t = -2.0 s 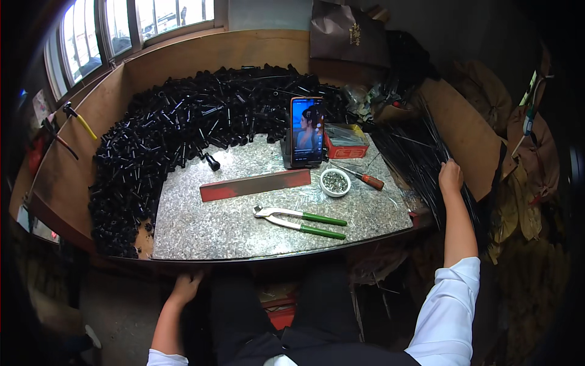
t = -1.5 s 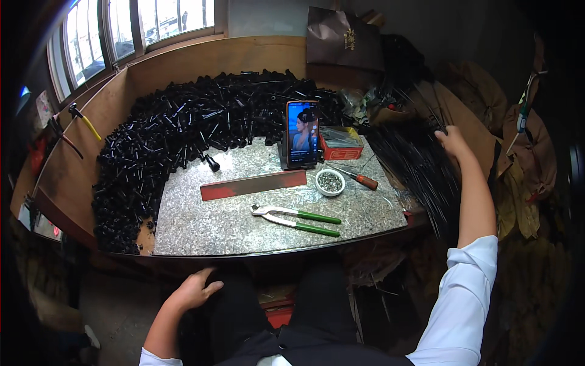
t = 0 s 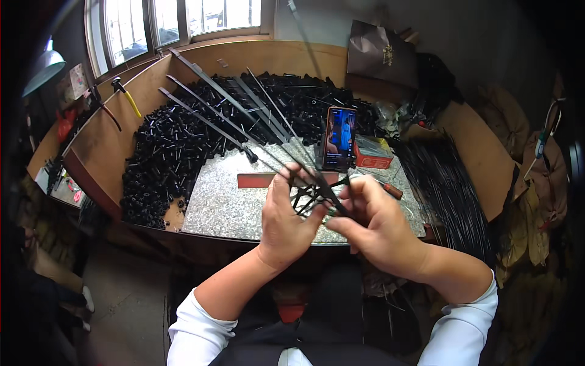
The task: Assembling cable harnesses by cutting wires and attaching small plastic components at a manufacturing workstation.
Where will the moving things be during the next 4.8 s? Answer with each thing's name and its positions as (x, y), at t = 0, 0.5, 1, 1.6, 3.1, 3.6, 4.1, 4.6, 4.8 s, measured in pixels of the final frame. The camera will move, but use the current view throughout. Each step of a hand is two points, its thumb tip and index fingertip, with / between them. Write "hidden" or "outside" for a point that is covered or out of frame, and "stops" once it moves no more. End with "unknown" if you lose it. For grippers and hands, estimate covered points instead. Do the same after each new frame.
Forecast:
bundle of black metal ribs: (297, 169) (241, 179) (258, 165) (283, 178) (285, 215) stops
green-handled pincers: (324, 215) (324, 215) (346, 215) (343, 212) stops
left hand: (327, 207)/(296, 165) (254, 161)/(251, 154) (277, 156)/(273, 149) (296, 182)/(299, 171) (296, 257)/(291, 216) (290, 253)/(291, 216) (290, 250)/(291, 217) (287, 251)/(296, 216) (289, 256)/(292, 215)
right hand: (333, 221)/(343, 197) (315, 229)/(308, 217) (342, 224)/(340, 208) (296, 257)/(293, 265) (308, 272)/(304, 255) (294, 256)/(291, 248) (298, 257)/(292, 246) (291, 253)/(287, 243) (291, 253)/(285, 243)

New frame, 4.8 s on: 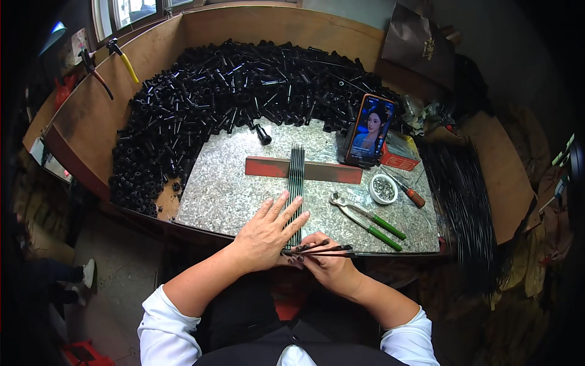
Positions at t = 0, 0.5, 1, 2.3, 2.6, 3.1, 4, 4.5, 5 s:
thin metal wire: hidden hidden hidden (313, 154) (313, 153) (312, 153) (298, 148) hidden hidden
left hand: (297, 258)/(305, 213) (284, 237)/(303, 210) stops
right hand: (300, 259)/(296, 248) (390, 176)/(390, 167) (405, 154)/(405, 146) (333, 162)/(321, 153) unknown

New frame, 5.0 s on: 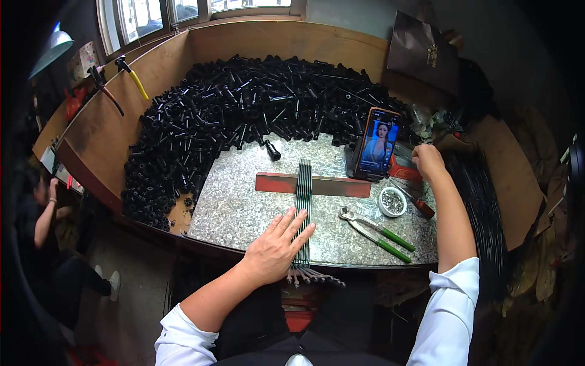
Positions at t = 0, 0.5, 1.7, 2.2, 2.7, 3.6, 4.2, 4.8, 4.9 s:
thin metal wire: hidden hidden (320, 165) (319, 165) (316, 165) (311, 165) (309, 164) stops
right hand: (415, 158)/(416, 155) (419, 164)/(421, 159) (341, 172)/(330, 163) (336, 172)/(331, 167) (335, 171)/(329, 165) (332, 170)/(325, 162) (330, 169)/(324, 162) stops

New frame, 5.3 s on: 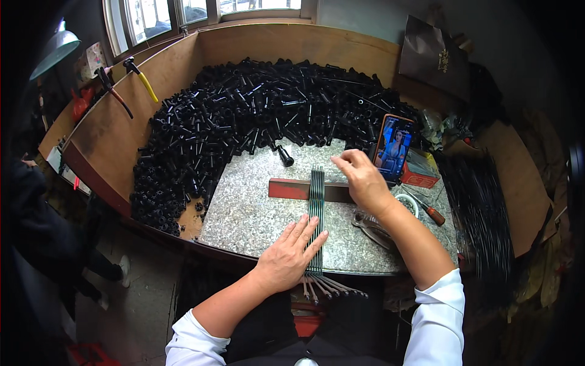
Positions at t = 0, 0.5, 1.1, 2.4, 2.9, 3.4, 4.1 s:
bundle of black metal ribs: (315, 226) (313, 226) (313, 226) (324, 260) (323, 261) (322, 263) (321, 267)
thin metal wire: hidden hidden hidden (366, 253) (367, 258) (368, 268) (344, 274)
left hand: (307, 259)/(324, 231) (304, 256)/(323, 230) (303, 255)/(323, 230) (345, 271)/(356, 255) (344, 274)/(355, 258) (354, 282)/(366, 265) (355, 296)/(369, 270)
right hand: (353, 170)/(336, 156) (426, 168)/(425, 161) (434, 168)/(432, 165) (398, 266)/(384, 258) (400, 271)/(386, 263) (408, 267)/(400, 254) (387, 289)/(383, 273)

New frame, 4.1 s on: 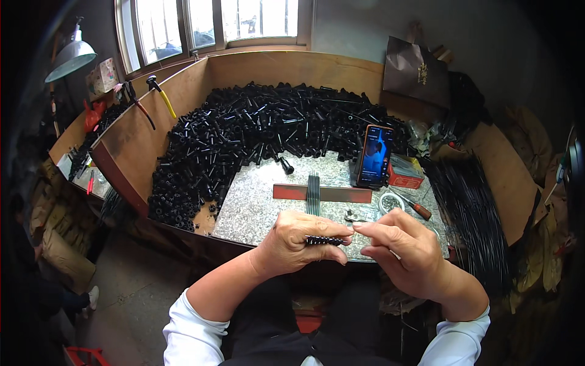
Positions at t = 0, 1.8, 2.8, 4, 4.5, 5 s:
bundle of black metal ribs: (314, 233) (323, 228) (403, 234) (429, 224) (371, 249) (334, 266)
left hand: (344, 259)/(352, 235) (344, 217)/(337, 219) (328, 294)/(337, 292) (303, 293)/(313, 285) (301, 299)/(310, 290) (296, 267)/(296, 262)
right hand: (367, 249)/(358, 225) outside (389, 222)/(375, 232) (420, 216)/(408, 228) (341, 272)/(340, 273) (313, 287)/(317, 288)

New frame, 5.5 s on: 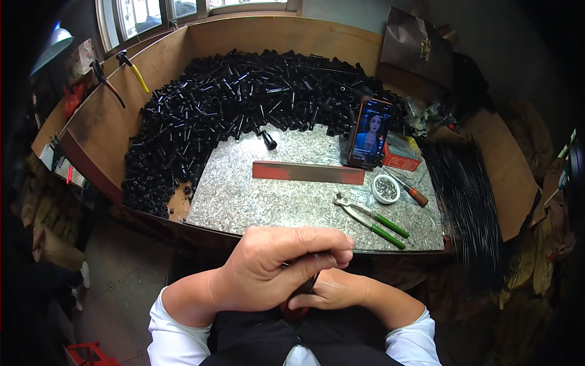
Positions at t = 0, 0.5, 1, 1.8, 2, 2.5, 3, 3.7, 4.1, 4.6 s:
long thin tie wire: (283, 246) (275, 222) (304, 233) (317, 235) (315, 238) hidden hidden hidden hidden hidden
small black plastic sleeve: hidden hidden hidden hidden hidden hidden hidden (270, 182) (262, 201) (259, 205)
left hand: (328, 263)/(347, 240) (284, 348)/(265, 214) (293, 240)/(294, 223) (298, 242)/(304, 240) (281, 223)/(282, 210) (224, 149)/(222, 142) (231, 148)/(238, 143) (272, 187)/(276, 172) (264, 205)/(267, 189) (256, 199)/(265, 191)
right hand: (291, 308)/(291, 296) (290, 266)/(290, 261) (298, 260)/(295, 260) (302, 263)/(298, 261) (301, 262)/(295, 264) (294, 262)/(289, 264) (294, 262)/(288, 264) (297, 260)/(293, 265) (298, 259)/(294, 266) (302, 259)/(297, 264)

